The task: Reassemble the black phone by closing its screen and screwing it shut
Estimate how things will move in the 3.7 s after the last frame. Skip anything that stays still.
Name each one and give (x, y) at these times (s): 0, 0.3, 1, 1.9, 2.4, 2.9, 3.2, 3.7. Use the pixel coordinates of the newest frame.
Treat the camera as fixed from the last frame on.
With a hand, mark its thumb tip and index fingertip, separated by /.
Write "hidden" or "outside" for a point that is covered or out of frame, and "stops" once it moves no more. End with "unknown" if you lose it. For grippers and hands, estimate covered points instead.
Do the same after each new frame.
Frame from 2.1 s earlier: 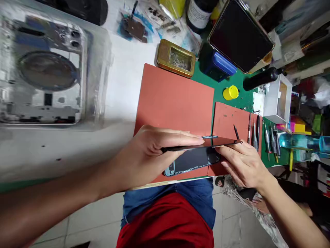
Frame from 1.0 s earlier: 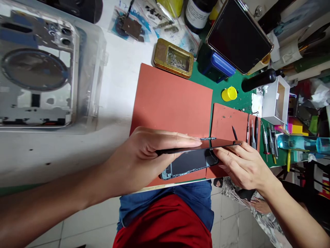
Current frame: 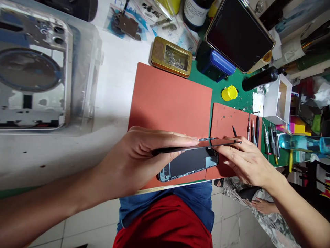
left hand: (185, 149)/(207, 147) (186, 148)/(208, 147) (183, 147)/(206, 143) (176, 147)/(196, 137) (178, 147)/(196, 138) (177, 145)/(190, 140) (176, 142)/(195, 137) (175, 146)/(192, 138)
right hand: (226, 157)/(212, 148) (228, 154)/(212, 145) (233, 156)/(213, 149) (235, 154)/(214, 151) (235, 155)/(215, 151) (234, 155)/(215, 151) (236, 157)/(215, 152) (237, 157)/(214, 152)

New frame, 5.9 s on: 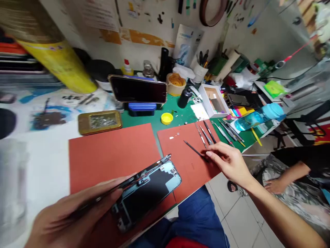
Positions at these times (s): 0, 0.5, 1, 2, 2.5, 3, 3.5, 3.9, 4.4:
right hand: (207, 152)/(204, 153) (180, 192)/(172, 193) (177, 188)/(170, 188) (179, 185)/(168, 185) (178, 186)/(167, 186) (179, 187)/(166, 186) (176, 187)/(167, 186) stops

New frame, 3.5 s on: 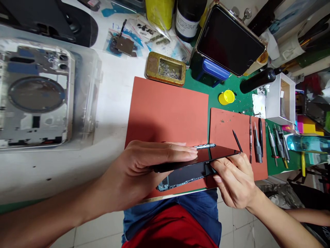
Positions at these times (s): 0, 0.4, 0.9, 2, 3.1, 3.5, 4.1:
left hand: (181, 164)/(207, 158) (181, 164)/(207, 158) (180, 163)/(206, 157) (182, 165)/(206, 161) (179, 158)/(200, 155) (177, 159)/(201, 157) (178, 160)/(199, 157)
right hand: (219, 173)/(209, 168) (219, 176)/(209, 168) (221, 175)/(210, 169) (227, 167)/(219, 164) (230, 163)/(218, 163) (232, 159)/(225, 159) (234, 158)/(224, 158)

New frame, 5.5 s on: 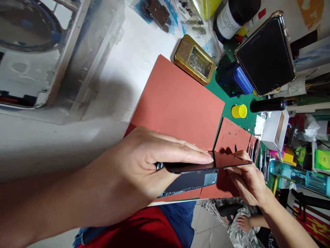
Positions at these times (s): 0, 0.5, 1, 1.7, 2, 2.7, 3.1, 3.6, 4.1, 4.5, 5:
black phone with opened screen: (207, 163) (209, 161) (206, 163) (202, 162) (202, 162) (201, 159) (202, 162) (201, 166) (201, 166) stops
left hand: (186, 163)/(217, 166) (186, 162)/(216, 165) (188, 162)/(220, 165) (197, 169)/(223, 165) (186, 166)/(218, 165) (185, 161)/(212, 162) (185, 160)/(209, 162) (185, 169)/(222, 173) (184, 170)/(225, 175) (185, 170)/(228, 175) (185, 169)/(230, 176)
right hand: (234, 173)/(225, 170) (231, 171)/(224, 165) (232, 174)/(219, 168) (228, 174)/(221, 163) (232, 178)/(222, 167) (243, 166)/(241, 170) (239, 175)/(233, 179) (220, 168)/(219, 158) (216, 165)/(218, 157) (215, 164)/(217, 157) (217, 168)/(218, 157)

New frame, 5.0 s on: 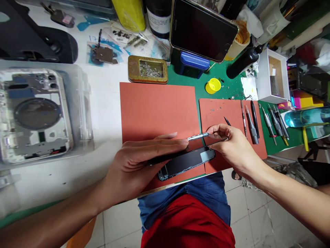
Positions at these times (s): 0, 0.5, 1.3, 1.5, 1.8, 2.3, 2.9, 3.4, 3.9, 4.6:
left hand: (171, 155)/(190, 146) (173, 156)/(191, 146) (174, 155)/(192, 151) (174, 152)/(190, 149) (173, 151)/(189, 148) stops
right hand: (207, 144)/(208, 135) (207, 143)/(208, 135) (204, 138)/(214, 137) (210, 141)/(216, 138) (204, 141)/(214, 138) (209, 141)/(213, 139) (208, 141)/(213, 140) (205, 141)/(214, 140) (207, 141)/(213, 140) (209, 141)/(212, 140)

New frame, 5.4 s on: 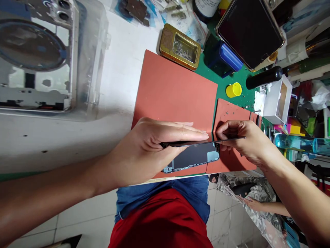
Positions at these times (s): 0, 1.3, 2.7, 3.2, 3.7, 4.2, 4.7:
left hand: (193, 140)/(214, 142) (192, 143)/(221, 142) (190, 142)/(225, 139) (192, 143)/(221, 136) (191, 143)/(220, 136) (191, 144)/(221, 136) (191, 143)/(217, 139)
right hand: (217, 142)/(222, 140) (218, 142)/(223, 141) (213, 141)/(224, 140) (209, 140)/(221, 139) (210, 140)/(223, 139) (211, 138)/(220, 139) (221, 179)/(213, 175)

